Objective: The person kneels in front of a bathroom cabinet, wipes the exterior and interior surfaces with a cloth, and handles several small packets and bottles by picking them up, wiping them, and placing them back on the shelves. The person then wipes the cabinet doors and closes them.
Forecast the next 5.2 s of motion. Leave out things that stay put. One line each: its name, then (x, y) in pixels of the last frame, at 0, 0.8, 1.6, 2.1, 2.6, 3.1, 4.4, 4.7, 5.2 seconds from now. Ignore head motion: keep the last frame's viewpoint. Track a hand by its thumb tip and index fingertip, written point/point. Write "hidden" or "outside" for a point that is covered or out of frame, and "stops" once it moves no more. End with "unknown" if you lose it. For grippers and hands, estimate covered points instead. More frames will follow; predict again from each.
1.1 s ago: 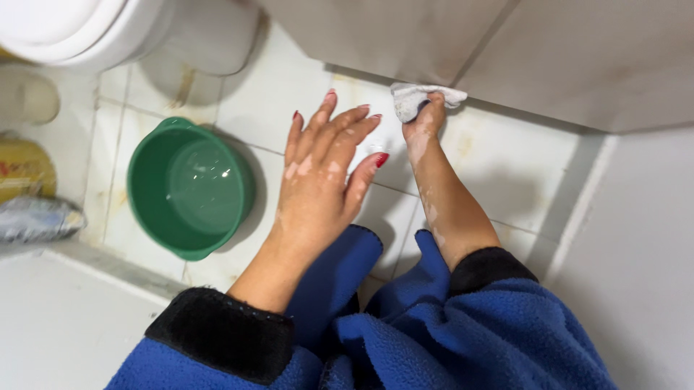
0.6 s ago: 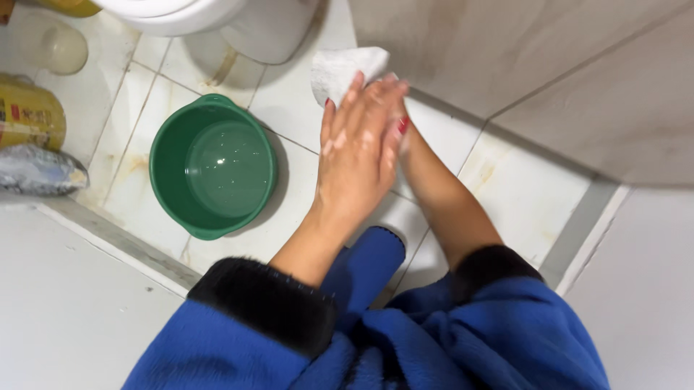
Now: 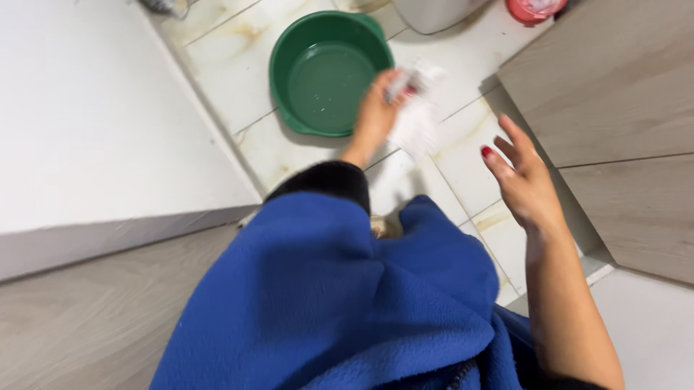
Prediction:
white cleaning cloth: (414, 112) (342, 115) stops
light wood cabinet door: (607, 87) (607, 87) (607, 87) (607, 87) (607, 87) (607, 87) outside outside outside
light wood cabinet door: (640, 217) (640, 217) (640, 217) (640, 217) (640, 217) (640, 217) outside outside outside
left hand: (406, 97)/(402, 76) (476, 138)/(478, 93) (620, 267)/(663, 232) (629, 278)/(655, 228) (625, 281)/(654, 230) (660, 300)/outside outside outside outside
right hand: (484, 156)/(494, 119) (624, 274)/(660, 250) (627, 280)/outside (631, 282)/outside (636, 290)/outside (636, 284)/outside outside outside outside

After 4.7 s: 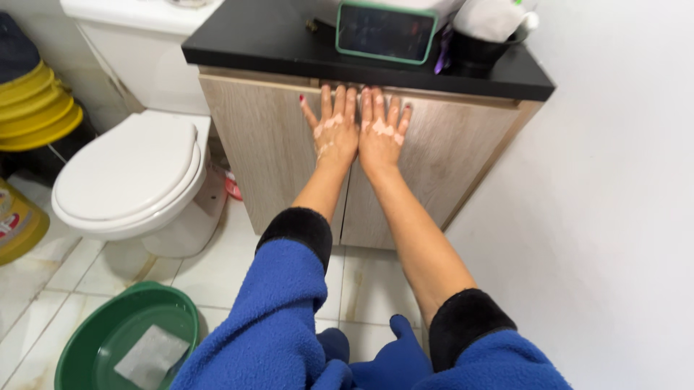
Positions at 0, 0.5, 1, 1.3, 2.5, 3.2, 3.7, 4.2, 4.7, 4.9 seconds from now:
light wood cabinet door: (282, 163) (272, 170) (233, 225) (212, 239) (141, 270) stops
light wood cabinet door: (425, 171) (424, 185) (457, 252) (474, 271) (525, 298) stops
left hand: (351, 124)/(350, 90) (336, 151)/(331, 115) (229, 180)/(218, 154) (179, 199)/(155, 174) (204, 250)/(134, 202) (316, 315)/(289, 273) (332, 327)/(310, 290) (332, 329)/(310, 293) (328, 322)/(304, 283) (311, 302)/(284, 262)
right hand: (363, 122)/(369, 91) (356, 144)/(366, 105) (449, 211)/(476, 185) (495, 228)/(532, 208) (451, 288)/(512, 245) (406, 331)/(441, 291) (394, 338)/(422, 298) (393, 341)/(419, 300) (391, 331)/(419, 288) (407, 313)/(442, 271)

